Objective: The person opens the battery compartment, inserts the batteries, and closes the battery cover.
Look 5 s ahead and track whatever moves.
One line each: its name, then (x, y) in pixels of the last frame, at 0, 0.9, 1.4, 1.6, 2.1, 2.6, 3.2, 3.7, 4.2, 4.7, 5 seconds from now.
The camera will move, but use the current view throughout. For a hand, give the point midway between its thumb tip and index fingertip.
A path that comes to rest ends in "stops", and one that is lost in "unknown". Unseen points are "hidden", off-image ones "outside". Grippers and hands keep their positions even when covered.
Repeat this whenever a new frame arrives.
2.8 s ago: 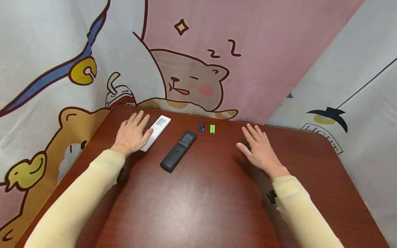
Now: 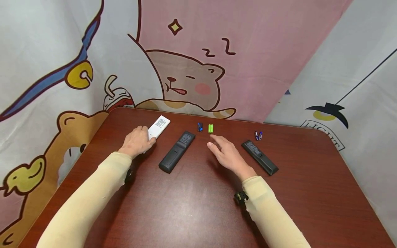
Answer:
white remote control: (156, 132) (156, 135) (162, 132) (163, 131) (170, 131) (173, 130) stops
white battery cover: hidden (153, 145) (159, 143) (160, 143) (167, 144) (170, 143) (174, 144) stops
left hand: (152, 136) (158, 137) (164, 135) (166, 133) (174, 134) (174, 126) (176, 128) (177, 128) (178, 127) (177, 125) (176, 122)
right hand: (214, 139) (207, 139) (203, 138) (202, 138) (203, 139) (199, 138) (193, 139) (188, 139) (186, 138) (183, 138) (182, 138)

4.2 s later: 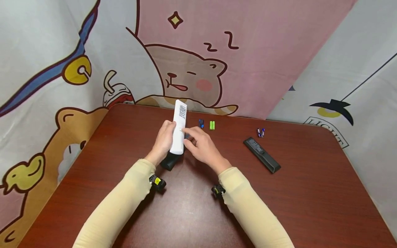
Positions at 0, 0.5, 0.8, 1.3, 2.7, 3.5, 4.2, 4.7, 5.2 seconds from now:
white battery cover: (178, 141) (177, 141) (177, 141) (178, 142) (179, 144) (181, 143) (194, 142) (200, 144) (204, 147)
right hand: (187, 136) (184, 136) (183, 136) (184, 137) (185, 136) (189, 136) (202, 136) (207, 139) (210, 141)

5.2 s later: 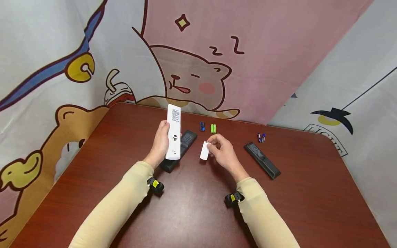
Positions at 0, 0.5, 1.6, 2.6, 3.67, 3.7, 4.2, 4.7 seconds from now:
white battery cover: (205, 150) (208, 154) (209, 158) stops
right hand: (212, 144) (214, 148) (215, 152) (215, 152) (213, 147) (213, 146) (212, 140) (210, 133)

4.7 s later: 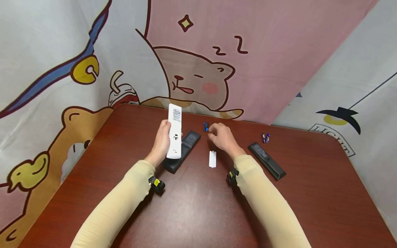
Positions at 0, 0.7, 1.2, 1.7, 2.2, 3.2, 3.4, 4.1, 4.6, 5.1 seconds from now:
right hand: (214, 134) (213, 130) (211, 127) (209, 126) (209, 126) (209, 126) (209, 126) (210, 124) (209, 125) (208, 128)

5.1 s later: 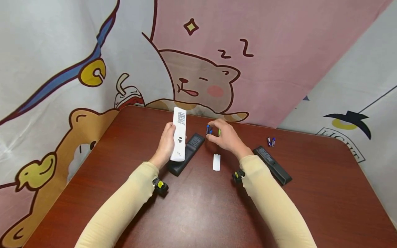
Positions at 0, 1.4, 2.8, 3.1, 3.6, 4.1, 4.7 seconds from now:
blue and black battery: (208, 130) (198, 139) (188, 144) (187, 144) (186, 145) stops
right hand: (212, 131) (202, 140) (192, 145) stops

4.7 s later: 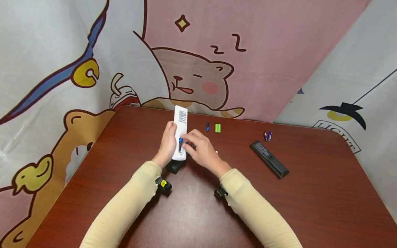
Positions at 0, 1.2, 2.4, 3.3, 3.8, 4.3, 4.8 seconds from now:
right hand: (186, 142) (187, 142) (191, 142) (197, 141) (201, 139) (206, 136) (209, 135)

